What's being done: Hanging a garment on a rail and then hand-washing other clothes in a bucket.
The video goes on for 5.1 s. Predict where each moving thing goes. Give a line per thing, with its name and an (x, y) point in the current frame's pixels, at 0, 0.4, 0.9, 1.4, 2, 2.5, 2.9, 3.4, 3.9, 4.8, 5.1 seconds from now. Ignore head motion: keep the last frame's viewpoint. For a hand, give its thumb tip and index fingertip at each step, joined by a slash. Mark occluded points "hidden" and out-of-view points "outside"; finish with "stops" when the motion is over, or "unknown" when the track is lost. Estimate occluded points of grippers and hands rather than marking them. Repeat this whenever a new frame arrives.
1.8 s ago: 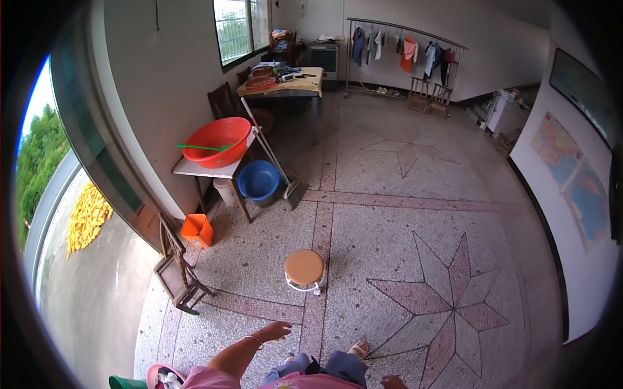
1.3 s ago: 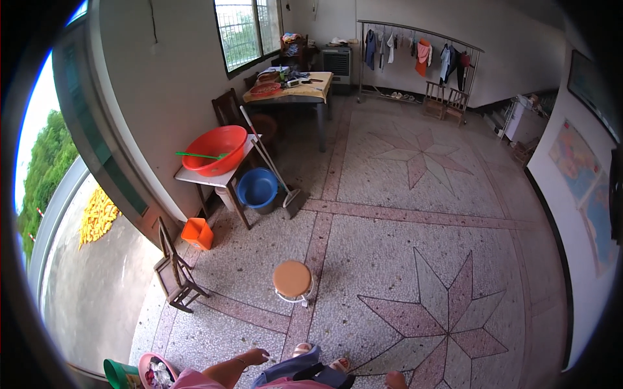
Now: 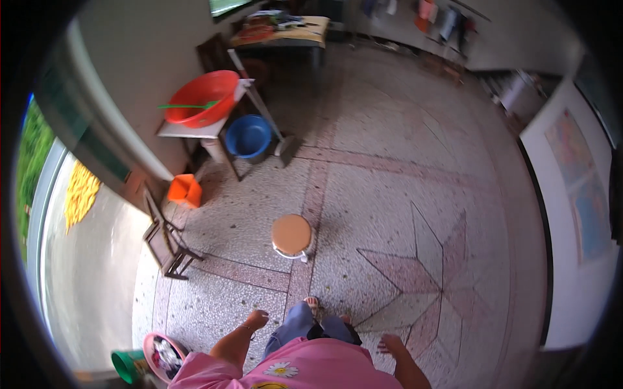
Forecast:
left hand: (268, 319)/(268, 315) (274, 313)/(277, 310) (358, 293)/(362, 288) (396, 311)/(396, 304) (466, 323)/(464, 321) (486, 356)/(485, 356) (503, 348)/(501, 348) (529, 359)/(526, 359) (529, 360)/(528, 360) (546, 366)/(544, 367) (545, 373)/(544, 373)
right hand: (378, 341)/(377, 338) (359, 342)/(362, 338) (352, 380)/(352, 382) (411, 379)/(413, 377) outside outside outside outside outside outside outside

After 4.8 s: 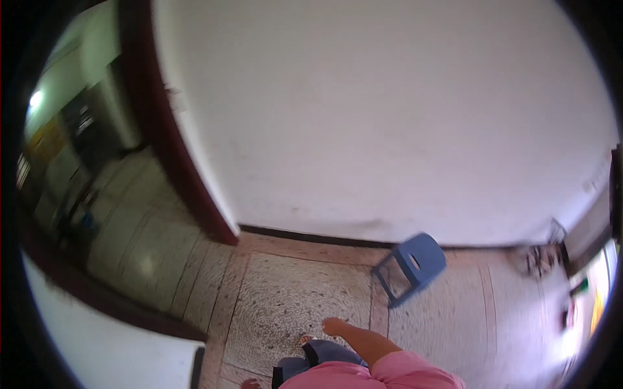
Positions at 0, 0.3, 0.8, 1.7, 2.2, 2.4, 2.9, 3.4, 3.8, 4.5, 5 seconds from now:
left hand: (258, 375)/(261, 373) (240, 340)/(242, 340) (301, 329)/(301, 326) (405, 337)/(398, 338) (488, 335)/(486, 336) (497, 337)/(494, 339) (509, 313)/(504, 313) (553, 299)/(551, 300) (547, 291)/(545, 292) (571, 269)/(570, 270) (567, 268)/(566, 269)
right hand: (324, 329)/(325, 327) (334, 339)/(334, 335) outside outside outside outside (522, 367)/(520, 368) (539, 358)/(536, 360) (560, 336)/(558, 338) (569, 317)/(566, 319) (580, 294)/(579, 296)

